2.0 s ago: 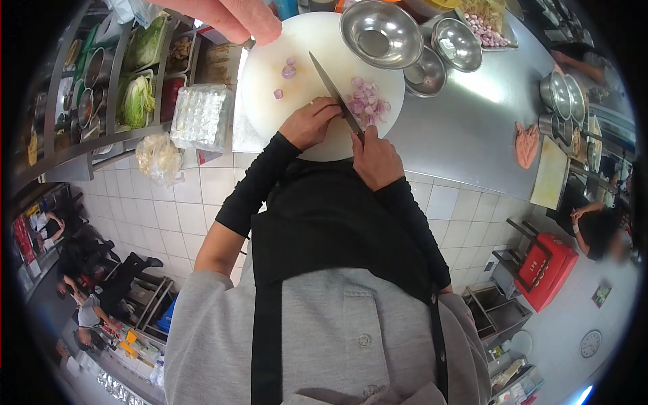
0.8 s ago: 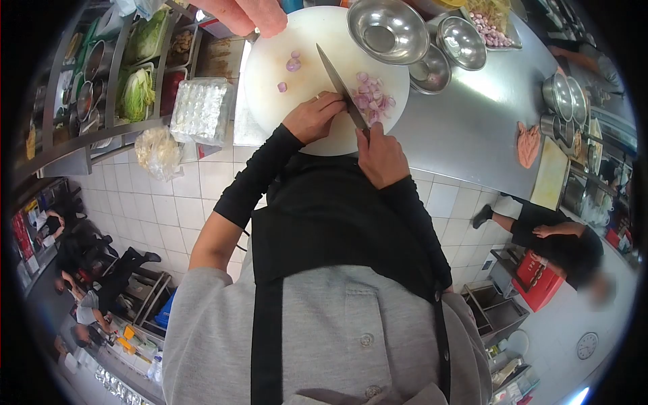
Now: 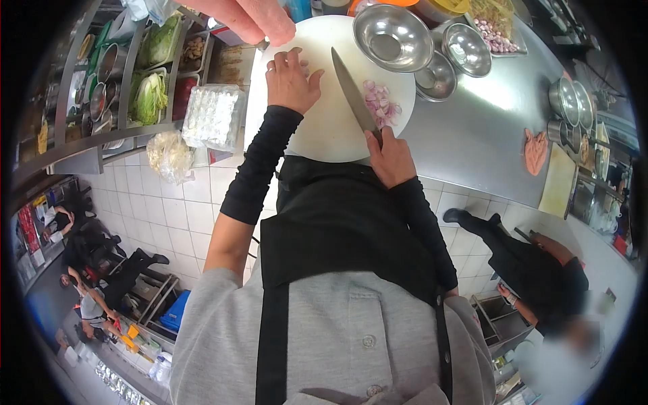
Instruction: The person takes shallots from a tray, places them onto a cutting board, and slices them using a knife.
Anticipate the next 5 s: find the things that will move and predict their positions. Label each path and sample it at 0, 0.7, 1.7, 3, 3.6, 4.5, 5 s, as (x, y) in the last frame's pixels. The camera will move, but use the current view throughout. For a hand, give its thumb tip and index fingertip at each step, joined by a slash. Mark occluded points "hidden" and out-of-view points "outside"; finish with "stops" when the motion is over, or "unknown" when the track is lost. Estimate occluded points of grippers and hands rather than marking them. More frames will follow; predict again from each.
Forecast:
peeled shallot piece: (302, 63) (347, 107) stops
left hand: (315, 72)/(303, 56) (344, 112)/(349, 105) (336, 117)/(347, 110) (345, 113)/(352, 107) (343, 116)/(348, 109) (337, 120)/(349, 111) (336, 121)/(349, 112)
right hand: (367, 136)/(381, 140) (369, 135)/(382, 140) (368, 140)/(382, 144) (368, 135)/(381, 125) (367, 135)/(381, 138) (371, 141)/(386, 144) (371, 141)/(385, 143)

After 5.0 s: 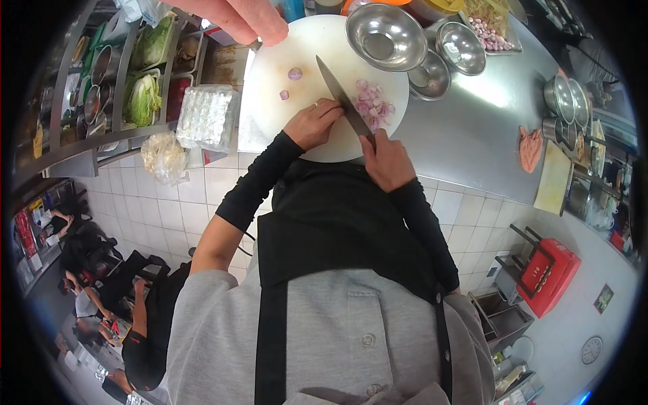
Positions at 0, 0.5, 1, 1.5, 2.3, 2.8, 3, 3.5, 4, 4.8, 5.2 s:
peeled shallot piece: (285, 95) (285, 95) (337, 107) (338, 104) (338, 105) (348, 108) (347, 106) (348, 108) (348, 109) (348, 111) hidden
left hand: (329, 121)/(342, 112) (292, 105)/(294, 93) (337, 112)/(339, 107) (331, 114)/(339, 108) (330, 117)/(338, 109) (341, 115)/(346, 110) (347, 112)/(349, 108) (339, 115)/(348, 112) (335, 122)/(350, 112) (332, 123)/(345, 113) (323, 106)/(336, 92)

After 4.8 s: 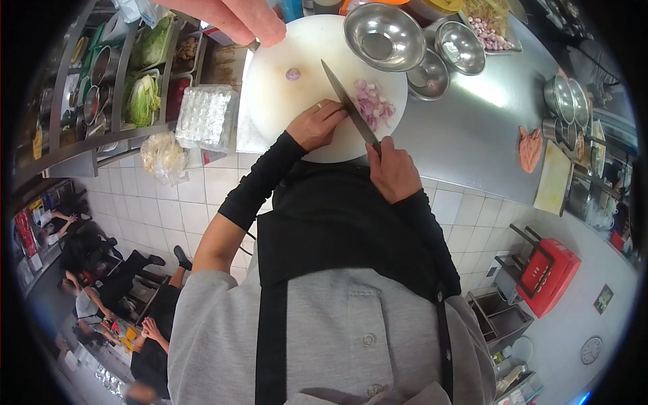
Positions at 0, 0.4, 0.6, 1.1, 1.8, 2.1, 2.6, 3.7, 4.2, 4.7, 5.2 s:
kitchen knife: (348, 103) (352, 93) (339, 105) (334, 101) (324, 101) (320, 99) (315, 92) (330, 98) (328, 98) (328, 99) (338, 97)
peeled shallot piece: (293, 74) (293, 74) (295, 79) (321, 108) (321, 106) (320, 106) (319, 109) (333, 107) stops
left hand: (330, 123)/(343, 113) (321, 106)/(334, 92) (295, 87)/(299, 71) (318, 111)/(319, 102) (314, 114)/(319, 108) (313, 115)/(318, 111) (314, 114)/(319, 108) (326, 116)/(335, 111) (324, 120)/(332, 113) (322, 118)/(330, 112) (338, 118)/(337, 108)
right hand: (368, 147)/(383, 151) (369, 140)/(382, 143) (362, 145)/(376, 148) (358, 142)/(374, 145) (352, 140)/(367, 141) (347, 138)/(363, 140) (339, 129)/(354, 131) (354, 139)/(370, 142) (352, 140)/(368, 142) (352, 141)/(368, 143) (360, 137)/(374, 139)

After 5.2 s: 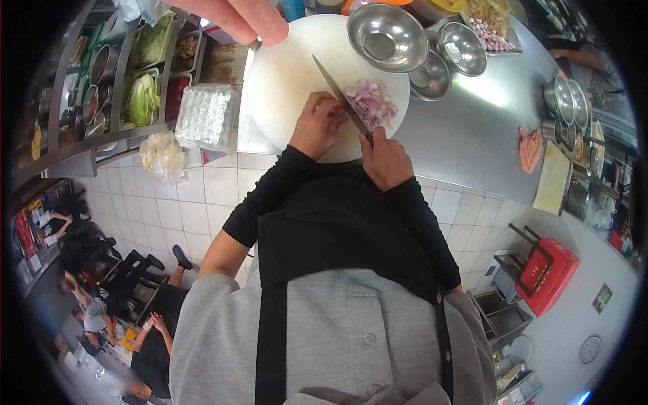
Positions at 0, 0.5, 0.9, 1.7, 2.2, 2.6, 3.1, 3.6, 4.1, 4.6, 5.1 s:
kitchen knife: (341, 97) (341, 102) (338, 101) (337, 102) (341, 105) (334, 99) (336, 101) (331, 98) (335, 97) (345, 95) (373, 132)
left hand: (341, 119)/(340, 108) (331, 120)/(342, 111) (327, 119)/(341, 111) (325, 121)/(338, 111) (326, 121)/(337, 111) (327, 121)/(337, 111) (324, 119)/(335, 110) (325, 119)/(335, 109) (331, 118)/(337, 112) (303, 108)/(308, 91) (334, 126)/(361, 92)
right hand: (363, 138)/(377, 140) (368, 145)/(384, 146) (365, 146)/(381, 149) (362, 146)/(378, 150) (364, 148)/(380, 151) (356, 140)/(371, 142) (359, 143)/(375, 144) (356, 138)/(370, 138) (357, 137)/(370, 134) (377, 148)/(388, 142) (413, 166)/(415, 162)

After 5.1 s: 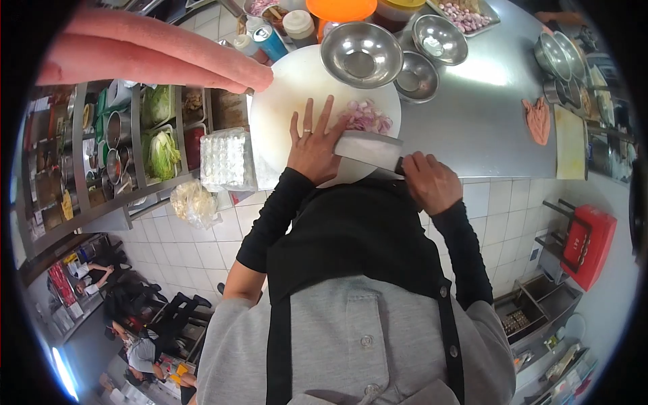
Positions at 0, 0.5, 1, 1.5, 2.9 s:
kitchen knife: (367, 150) (422, 140) (377, 142) (350, 146) (366, 131)
pile of sliced shallots: (366, 117) (366, 117) (361, 122) (331, 111) (363, 56)
left hand: (334, 152)/(349, 115) (375, 156)/(353, 98) (378, 141)/(367, 98) (342, 112)/(332, 93) (342, 147)/(342, 114)
right hand: (412, 172)/(413, 168) (433, 180)/(437, 189) (388, 168)/(388, 181) (359, 175)/(369, 186) (383, 164)/(382, 175)

